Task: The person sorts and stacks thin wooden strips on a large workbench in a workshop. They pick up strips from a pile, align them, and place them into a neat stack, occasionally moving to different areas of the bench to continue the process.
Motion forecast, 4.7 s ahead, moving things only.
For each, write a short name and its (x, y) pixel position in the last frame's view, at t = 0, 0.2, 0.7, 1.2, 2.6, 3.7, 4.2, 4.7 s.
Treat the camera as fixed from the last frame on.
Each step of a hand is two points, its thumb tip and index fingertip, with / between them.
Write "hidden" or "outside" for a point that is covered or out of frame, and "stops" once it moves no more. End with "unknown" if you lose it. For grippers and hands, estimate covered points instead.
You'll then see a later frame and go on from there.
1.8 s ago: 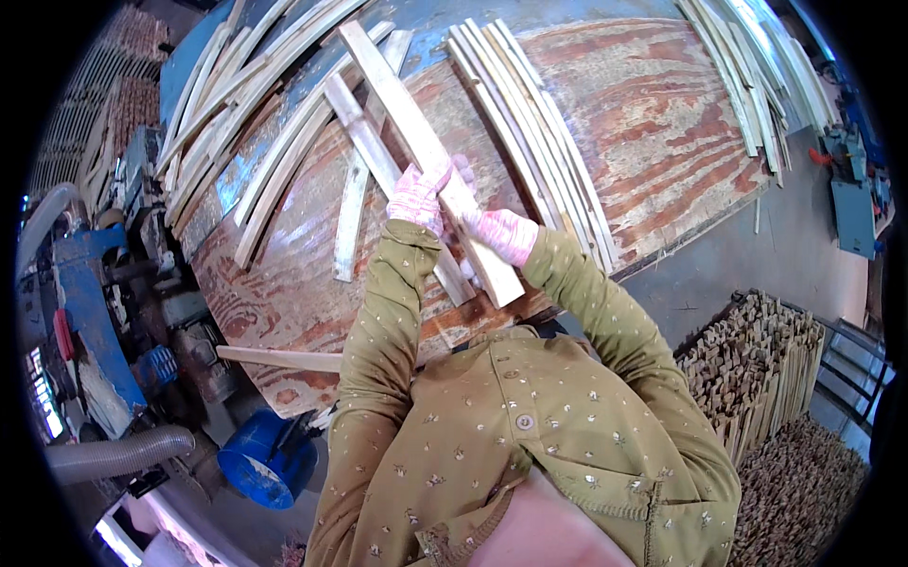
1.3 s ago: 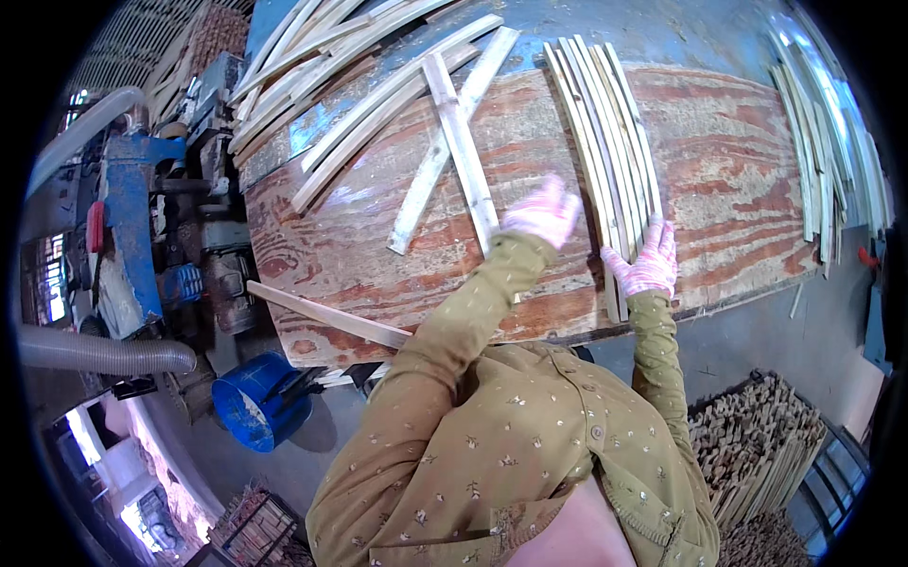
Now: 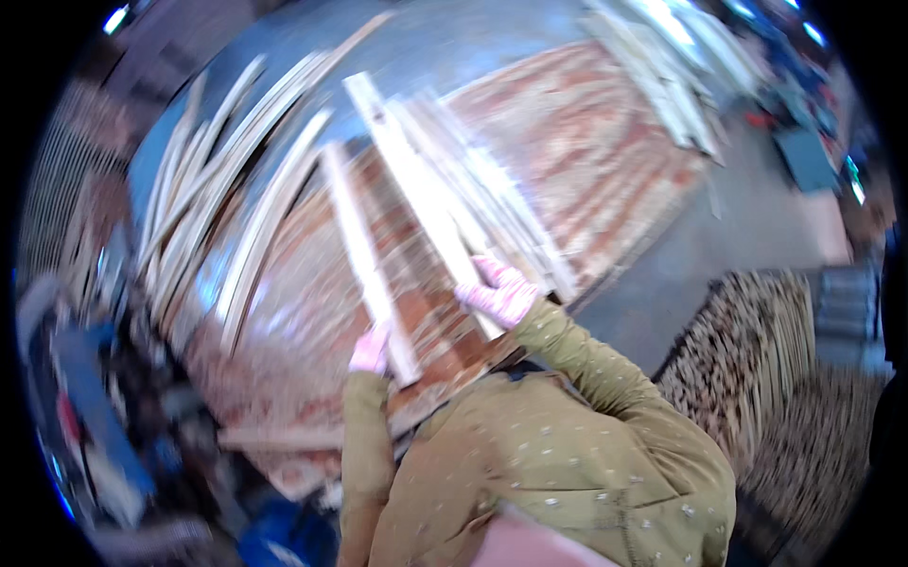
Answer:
knotty wooden strip: (362, 258) (368, 267) (416, 222) (420, 205) (551, 116) (384, 233) (368, 240) hidden
whitish wooden strip: (420, 196) (557, 125) hidden hidden hidden hidden hidden hidden
curved pale wooden strip: (265, 207) (265, 207) (265, 207) (265, 207) hidden (374, 253) (365, 257) (326, 265)
curved tan wooden strip: (265, 244) (265, 244) (265, 244) (265, 244) (270, 191) (319, 288) (353, 273) (348, 262)
left hand: (384, 327)/(392, 326) (402, 337)/(404, 335) (456, 308)/(466, 305) (435, 306)/(478, 304) (259, 281)/(233, 270) (331, 343)/(378, 332) (400, 339)/(393, 336) (391, 330)/(402, 317)
right hand: (468, 287)/(470, 262) (593, 186)/(593, 169) (447, 262)/(424, 259) (437, 226)/(403, 228) (593, 192)/(601, 171) (396, 296)/(399, 269) (391, 307)/(408, 266) (391, 317)/(385, 288)

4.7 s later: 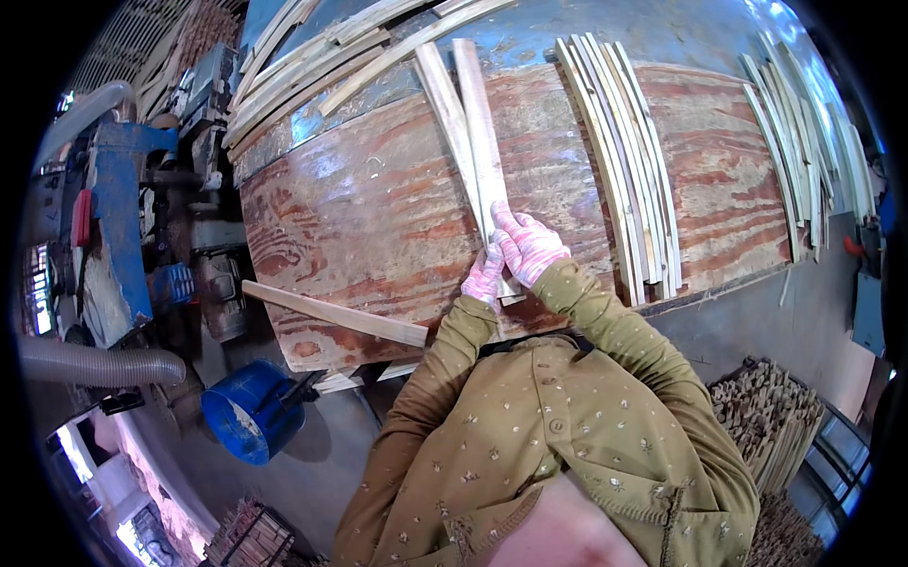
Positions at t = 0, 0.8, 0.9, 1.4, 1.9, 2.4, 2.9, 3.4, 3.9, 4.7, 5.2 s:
curved pale wooden strip: (457, 149) (619, 119) (666, 129) (764, 215) (763, 202) (761, 166) (845, 177) (864, 242) (875, 241) (852, 170) (852, 165)
curved tan wooden strip: (485, 156) (644, 108) (695, 120) (793, 234) (797, 219) (796, 175) (876, 197) (882, 250) (866, 201) (865, 191) (875, 207)
left hand: (495, 243)/(505, 236) (568, 221)/(594, 236) (617, 217)/(620, 213) (745, 284)/(734, 272) (767, 274)/(760, 269) (779, 261)/(768, 235) (842, 260)/(835, 240) (860, 275)/(854, 268) (851, 225)/(847, 227) (851, 217)/(847, 218) (862, 229)/(858, 233)
right hand: (502, 230)/(507, 200) (589, 218)/(593, 175) (635, 206)/(641, 168) (752, 245)/(737, 235) (761, 232)/(748, 225) (772, 226)/(767, 196) (851, 231)/(846, 208) (858, 259)/(854, 250) (866, 258)/(862, 251) (858, 211)/(853, 205) (851, 185)/(853, 176)

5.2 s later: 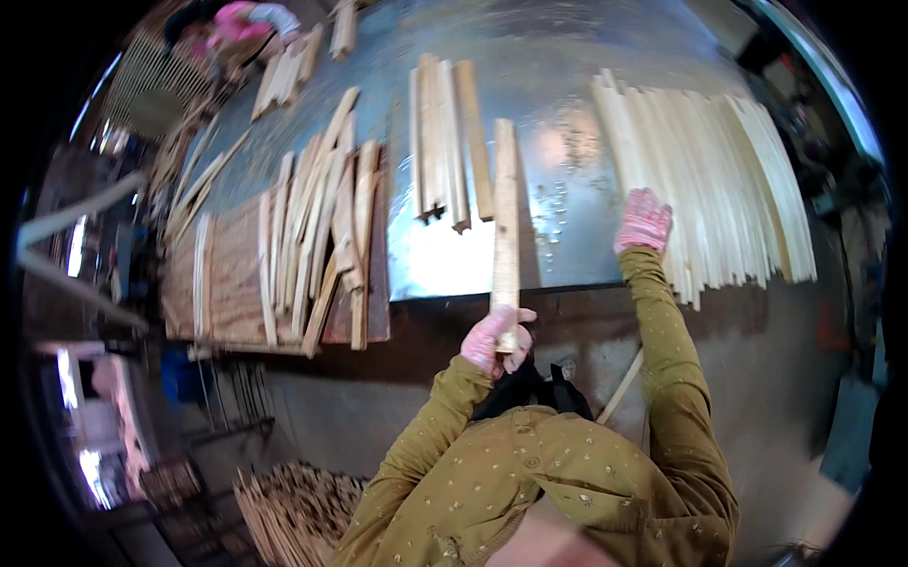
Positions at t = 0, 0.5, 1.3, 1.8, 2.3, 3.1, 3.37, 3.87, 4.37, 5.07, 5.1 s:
curved tan wooden strip: (506, 231) (331, 248) (227, 241) (225, 227) (212, 206) (223, 155) (196, 176) (196, 176) (235, 158) (253, 248) (253, 248)
yellowish wooden strip: (197, 208) (197, 208) (197, 208) (197, 208) (197, 208) (184, 222) (182, 207) (225, 161) (184, 206) (211, 211) (216, 211)
reddish wooden strip: (239, 151) (239, 151) (239, 151) (239, 151) (239, 151) (239, 151) (239, 151) (236, 149) (208, 196) (226, 205) (232, 207)
left hand: (501, 306)/(528, 318) (407, 364)/(398, 339) (218, 360)/(220, 358) (193, 296)/(191, 295) (190, 241)/(185, 235) (180, 257)/(185, 258) (177, 241)/(186, 241) (220, 190)/(216, 179) (186, 221)/(198, 220) (207, 234)/(215, 237) (213, 235)/(221, 240)
right hand: (628, 213)/(638, 187) (379, 319)/(381, 274) (241, 266)/(252, 255) (247, 274)/(256, 264) (226, 250)/(230, 242) (238, 176)/(240, 163) (193, 214)/(198, 201) (233, 200)/(240, 185) (242, 189)/(251, 188) (197, 248)/(206, 237) (199, 251)/(209, 239)

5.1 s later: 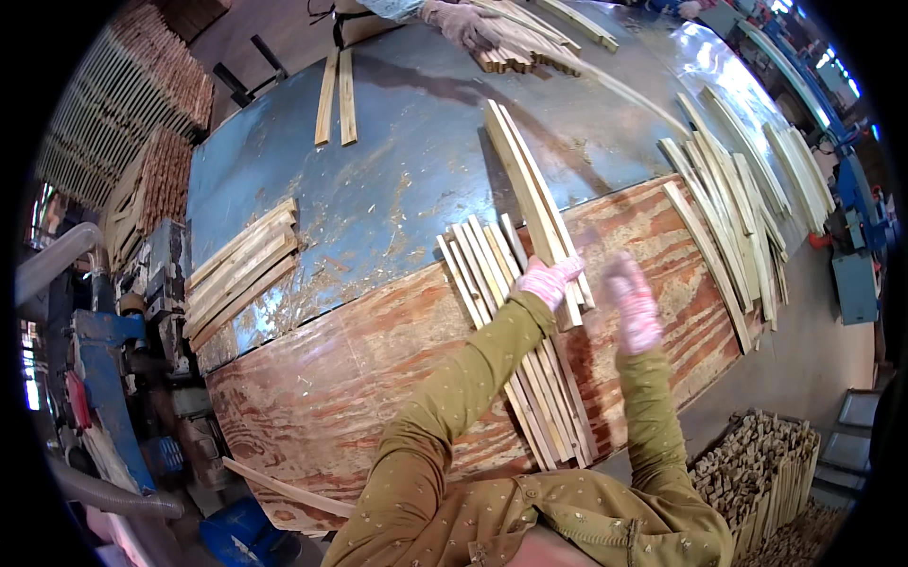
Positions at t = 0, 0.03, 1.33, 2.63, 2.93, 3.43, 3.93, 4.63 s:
yellowish wooden strip: (535, 210) (553, 210) (385, 203) (442, 120) stops
reddish wooden strip: (549, 203) (567, 207) (398, 205) (457, 120) stops
bundle of aligned wooden strips: (522, 347) (522, 347) (522, 347) (522, 347) (572, 331) (645, 283) (749, 172) (763, 133)
left hand: (577, 255)/(570, 265) (581, 258)/(567, 271) (409, 286)/(374, 276) (508, 276)/(479, 266) (586, 372)/(548, 354) (655, 312)/(619, 284) (756, 190)/(724, 152) (775, 137)/(753, 115)
right hand: (596, 286)/(603, 258) (586, 295)/(599, 263) (524, 437)/(563, 378) (581, 432)/(627, 378) (604, 410)/(635, 365) (671, 341)/(666, 301) (761, 191)/(751, 177) (770, 138)/(759, 137)

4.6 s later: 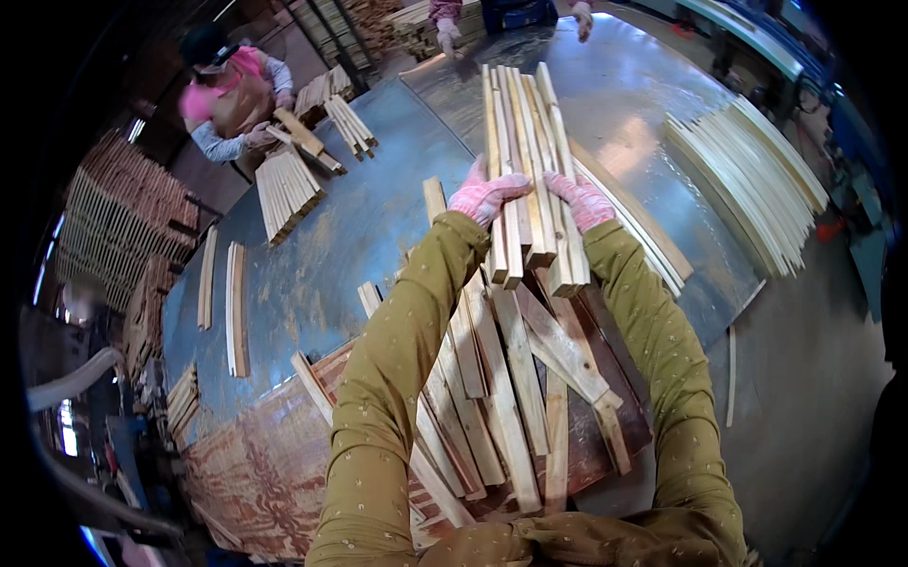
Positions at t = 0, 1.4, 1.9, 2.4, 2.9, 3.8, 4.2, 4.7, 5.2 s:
brown wooden strip: (214, 524) (214, 524) (214, 524) (216, 535) (216, 527) (212, 433) (190, 350) (175, 359) hidden
left hand: (529, 178)/(500, 153) (324, 410)/(321, 394) (271, 555)/(270, 552) outside outside (277, 547)/(277, 540) (267, 537)/(270, 533) (274, 549)/(276, 543) outside
right hand: (549, 173)/(553, 173) (535, 306)/(533, 281) (297, 506)/(286, 485) (253, 552)/(236, 535) (255, 540)/(256, 534) (265, 466)/(277, 453) (236, 362)/(237, 348) (245, 482)/(239, 463) outside

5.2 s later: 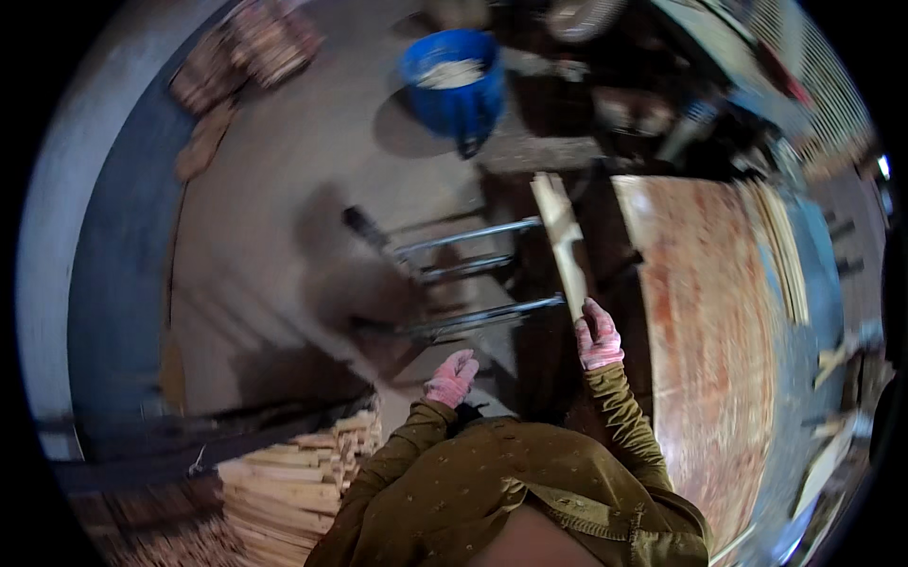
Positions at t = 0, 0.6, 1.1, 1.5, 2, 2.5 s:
left hand: (470, 364)/(469, 355) (317, 337)/(326, 340) (352, 269)/(355, 277) (371, 257)/(370, 263) (367, 223)/(365, 228) (307, 151)/(303, 155)
right hand: (577, 324)/(585, 305) (342, 336)/(340, 308) (346, 331)/(356, 324) (356, 332)/(365, 330) (385, 338)/(394, 346) (372, 133)/(384, 129)

